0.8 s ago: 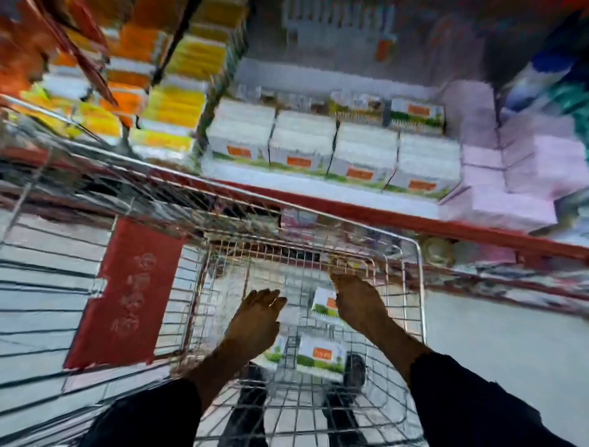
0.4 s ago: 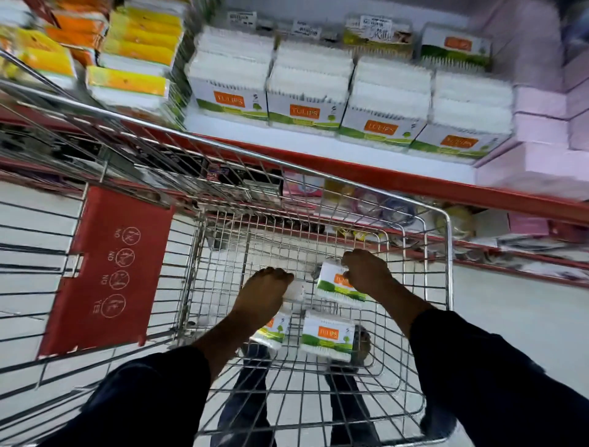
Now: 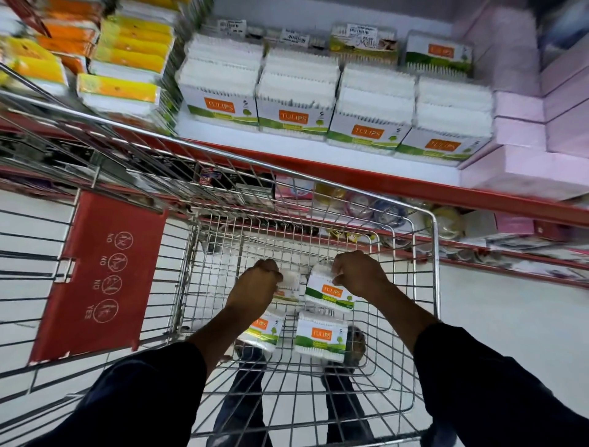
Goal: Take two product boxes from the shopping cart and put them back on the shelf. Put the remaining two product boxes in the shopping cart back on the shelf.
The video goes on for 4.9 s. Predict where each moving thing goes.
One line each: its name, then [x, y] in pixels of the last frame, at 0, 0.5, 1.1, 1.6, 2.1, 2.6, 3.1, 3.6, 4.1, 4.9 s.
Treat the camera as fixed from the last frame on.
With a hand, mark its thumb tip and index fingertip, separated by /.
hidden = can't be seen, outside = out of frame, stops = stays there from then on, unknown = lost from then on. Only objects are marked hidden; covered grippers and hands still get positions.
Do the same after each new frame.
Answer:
white Tulips cotton swab box: [285, 287] [255, 250] [187, 80] [217, 114] [223, 117] [210, 117] stops
white Tulips cotton swab box: [329, 288] [324, 239] [279, 84] [274, 120] [275, 123] [289, 126] stops
white Tulips cotton swab box: [261, 330] [261, 330] [261, 330] [261, 330] [261, 330] [261, 330] [262, 329] [264, 301] [349, 151] [396, 129]
white Tulips cotton swab box: [321, 336] [321, 336] [321, 336] [321, 336] [321, 336] [321, 336] [320, 337] [319, 298] [454, 174] [453, 148]
left hand: [266, 285]/[280, 276] [233, 278]/[251, 263] [158, 99]/[172, 84] [192, 119]/[205, 109] [196, 121]/[209, 109] [245, 265]/[254, 249] [252, 312]/[265, 298] [235, 311]/[258, 297] [295, 182]/[325, 152] [359, 156]/[387, 135]
right hand: [334, 282]/[335, 270] [339, 253]/[332, 239] [306, 112]/[295, 86] [300, 135]/[285, 117] [296, 130]/[284, 113] [325, 246]/[316, 233] [331, 343]/[325, 328] [335, 312]/[327, 300] [469, 210]/[469, 180] [465, 194]/[456, 159]

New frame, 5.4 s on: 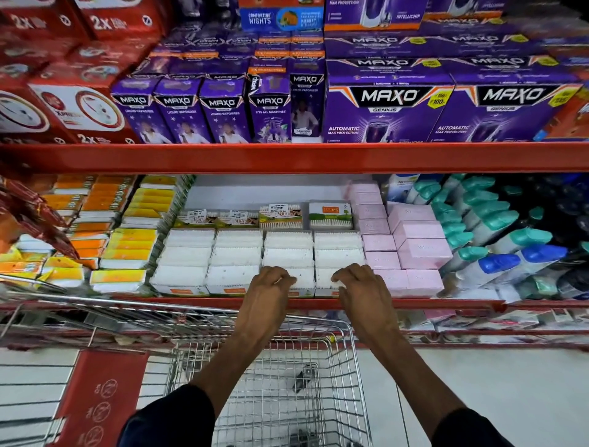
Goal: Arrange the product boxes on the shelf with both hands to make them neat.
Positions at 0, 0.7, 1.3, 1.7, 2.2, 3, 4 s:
white Tulips cotton swab box: [293, 281] [288, 281] [277, 280] [274, 280] [289, 282] stops
left hand: [276, 298]/[292, 282] [242, 289]/[252, 271] [220, 292]/[236, 277] [223, 288]/[235, 274] [171, 289]/[179, 275] [176, 288]/[179, 270] [271, 311]/[275, 274]
right hand: [352, 303]/[335, 283] [326, 287]/[316, 273] [287, 292]/[273, 278] [282, 289]/[272, 277] [235, 287]/[221, 277] [225, 287]/[219, 268] [308, 296]/[321, 263]

